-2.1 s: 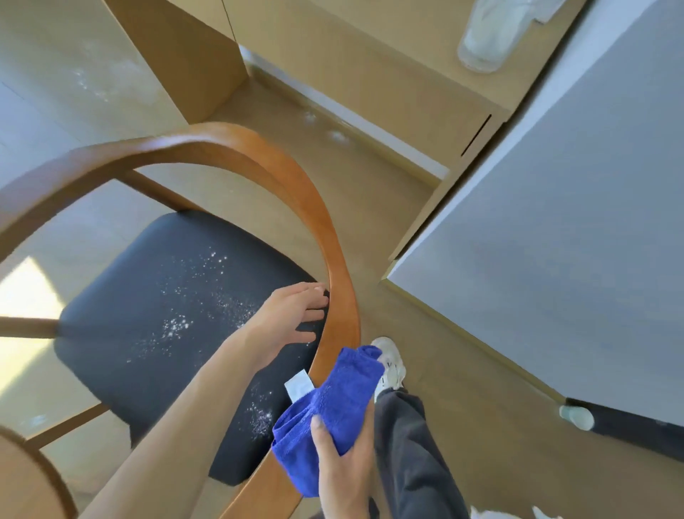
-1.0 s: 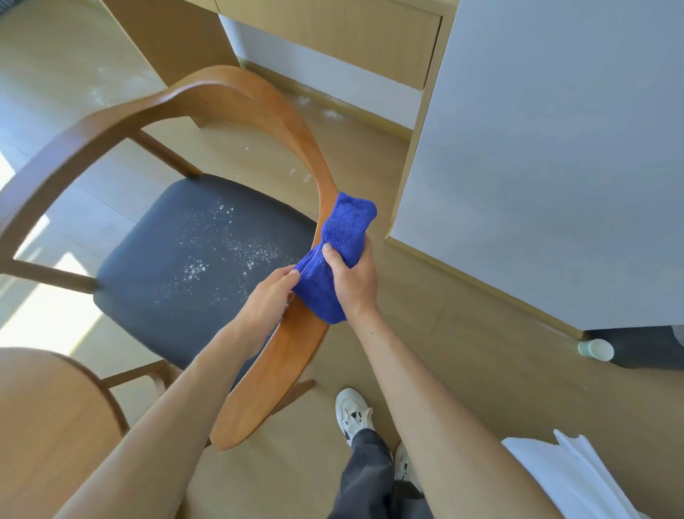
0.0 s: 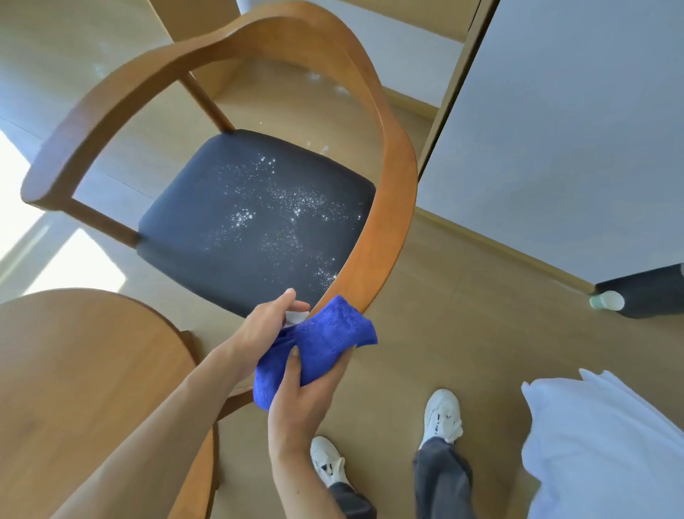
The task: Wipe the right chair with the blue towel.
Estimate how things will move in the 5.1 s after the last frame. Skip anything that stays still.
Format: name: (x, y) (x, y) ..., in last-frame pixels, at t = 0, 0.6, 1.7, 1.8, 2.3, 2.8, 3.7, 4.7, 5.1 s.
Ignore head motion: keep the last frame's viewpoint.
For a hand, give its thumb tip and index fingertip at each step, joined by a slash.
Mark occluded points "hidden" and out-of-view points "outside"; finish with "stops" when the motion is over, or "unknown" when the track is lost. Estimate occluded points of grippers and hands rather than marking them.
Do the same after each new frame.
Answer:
blue towel: (312, 345) (364, 251) (254, 136) (252, 152) (259, 164) (168, 231) (246, 143) (197, 270) (213, 266)
left hand: (293, 290)/(314, 310) (257, 286)/(277, 299) (214, 210)/(220, 213) (213, 216)/(219, 219) (162, 233)/(156, 230) (136, 274)/(151, 284) (155, 263)/(160, 271) (138, 289)/(160, 296) (153, 281)/(162, 289)
right hand: (296, 351)/(348, 328) (349, 247)/(363, 220) (248, 136)/(234, 122) (245, 157)/(240, 134) (241, 178)/(238, 155) (148, 251)/(147, 241) (236, 146)/(231, 138) (188, 294)/(186, 288) (211, 284)/(210, 279)

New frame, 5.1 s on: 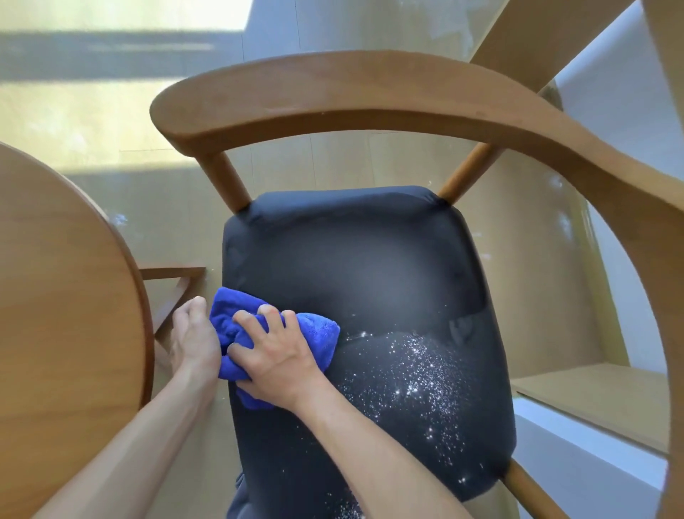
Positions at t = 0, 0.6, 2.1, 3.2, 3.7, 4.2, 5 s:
blue towel: (269, 342) (464, 317) (336, 449) (482, 437) (349, 501) (243, 470) (356, 480)
left hand: (195, 300)/(201, 297) (217, 304)/(224, 303) (222, 379)/(225, 374) (230, 409)/(238, 397) (223, 414)/(237, 400) (168, 416)/(199, 416) (292, 450)/(290, 449)
right hand: (245, 365)/(249, 358) (461, 325)/(464, 312) (352, 493)/(344, 476) (471, 438)/(484, 430) (346, 490)/(372, 491) (241, 454)/(261, 443) (422, 466)/(391, 449)

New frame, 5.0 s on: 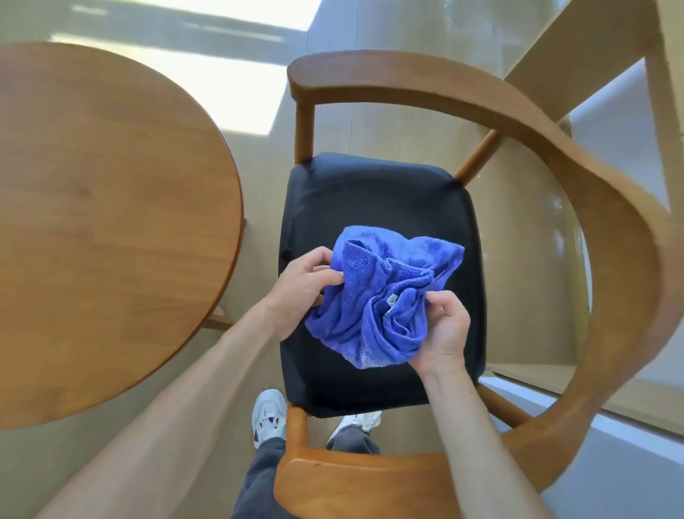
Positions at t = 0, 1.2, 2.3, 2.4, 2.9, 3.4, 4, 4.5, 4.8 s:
blue towel: (381, 294) (393, 276) (391, 251) (388, 254) (379, 257) (363, 239) (349, 288) (344, 308) (342, 342)
left hand: (343, 278)/(344, 274) (338, 248)/(360, 185) (341, 200)/(348, 199) (349, 232)/(354, 200) (327, 225)/(333, 216) (309, 261)/(315, 251) (272, 308)/(275, 304) (270, 310)/(285, 306) (274, 309)/(283, 306)
right hand: (421, 289)/(406, 273) (449, 260)/(449, 229) (439, 261)/(444, 214) (456, 260)/(443, 211) (418, 256)/(421, 233) (409, 262)/(405, 253) (314, 290)/(330, 245) (300, 340)/(315, 289) (315, 372)/(311, 345)

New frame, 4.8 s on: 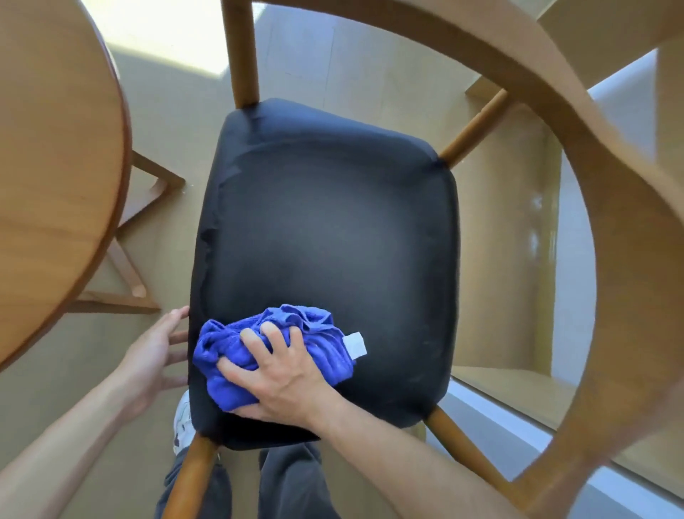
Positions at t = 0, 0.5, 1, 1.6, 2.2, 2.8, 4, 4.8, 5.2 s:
blue towel: (274, 355) (439, 317) (457, 339) (271, 364) (254, 400) (405, 272) (257, 362) (289, 381) (235, 209)
left hand: (182, 306)/(199, 302) (191, 302)/(205, 303) (187, 302)/(213, 306) (142, 310)/(184, 312) (138, 318)/(172, 319) (196, 267)/(186, 257) (161, 295)/(167, 286) (154, 304)/(176, 296) (146, 304)/(179, 303)
right hand: (230, 397)/(230, 358) (410, 336)/(416, 307) (431, 324)/(464, 330) (219, 343)/(273, 330) (248, 432)/(223, 433) (402, 300)/(385, 284) (237, 413)/(229, 366) (292, 385)/(269, 383) (245, 234)/(237, 195)

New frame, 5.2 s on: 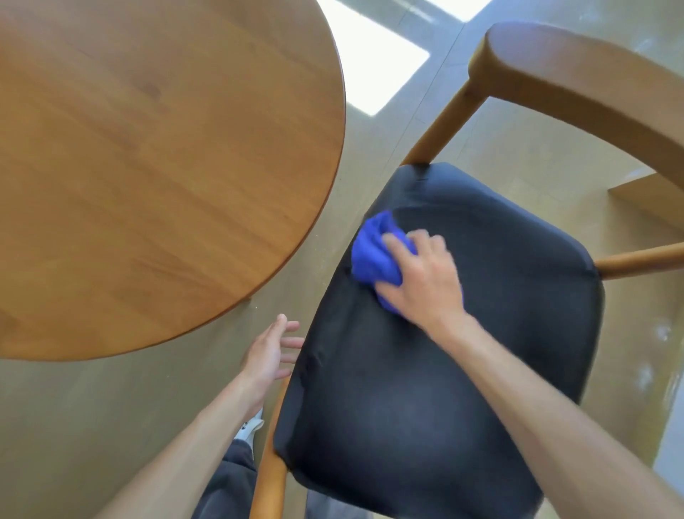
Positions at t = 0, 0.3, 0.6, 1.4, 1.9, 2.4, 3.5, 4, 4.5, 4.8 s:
blue towel: (385, 257) (402, 178) (375, 216) (291, 441) (353, 275) (527, 225) (465, 167) (403, 300) (531, 357) (605, 314)
left hand: (279, 314)/(301, 321) (270, 319)/(294, 328) (254, 322)/(279, 329) (236, 324)/(248, 326) (308, 276)/(315, 274) (365, 260)/(358, 240) (371, 263)/(360, 241) (358, 252)/(371, 242) (359, 261)/(362, 241) (356, 263)/(359, 242)
right hand: (385, 282)/(391, 244) (374, 192)/(394, 155) (348, 225)/(360, 199) (289, 465)/(278, 449) (352, 288)/(356, 269) (524, 207)/(547, 191) (446, 164)/(471, 163) (387, 321)/(399, 298) (528, 381)/(524, 356) (597, 320)/(619, 303)

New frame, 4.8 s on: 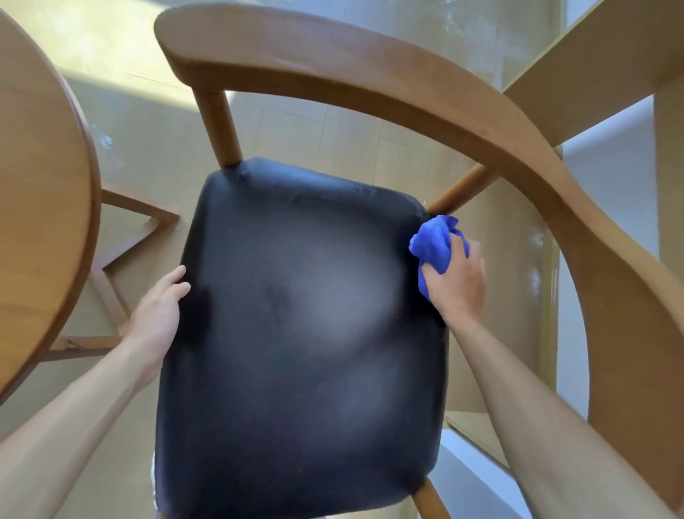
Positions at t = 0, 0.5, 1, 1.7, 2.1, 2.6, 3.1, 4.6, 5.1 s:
blue towel: (438, 251) (323, 346) (221, 365) outside (271, 316) (231, 485) (357, 310) (450, 355) (363, 438)
left hand: (180, 285)/(185, 261) (171, 318)/(177, 294) (115, 377)/(130, 355) (150, 376)/(161, 348) (148, 378)/(161, 351) (156, 388)/(165, 357) (157, 378)/(167, 349) (164, 370)/(177, 348) (163, 376)/(169, 348)
right hand: (433, 259)/(447, 238) (309, 370)/(317, 336) (228, 385)/(211, 354) outside (271, 344)/(261, 306) (237, 515)/(216, 481) (356, 334)/(353, 296) (440, 357)/(449, 339) (355, 429)/(366, 407)

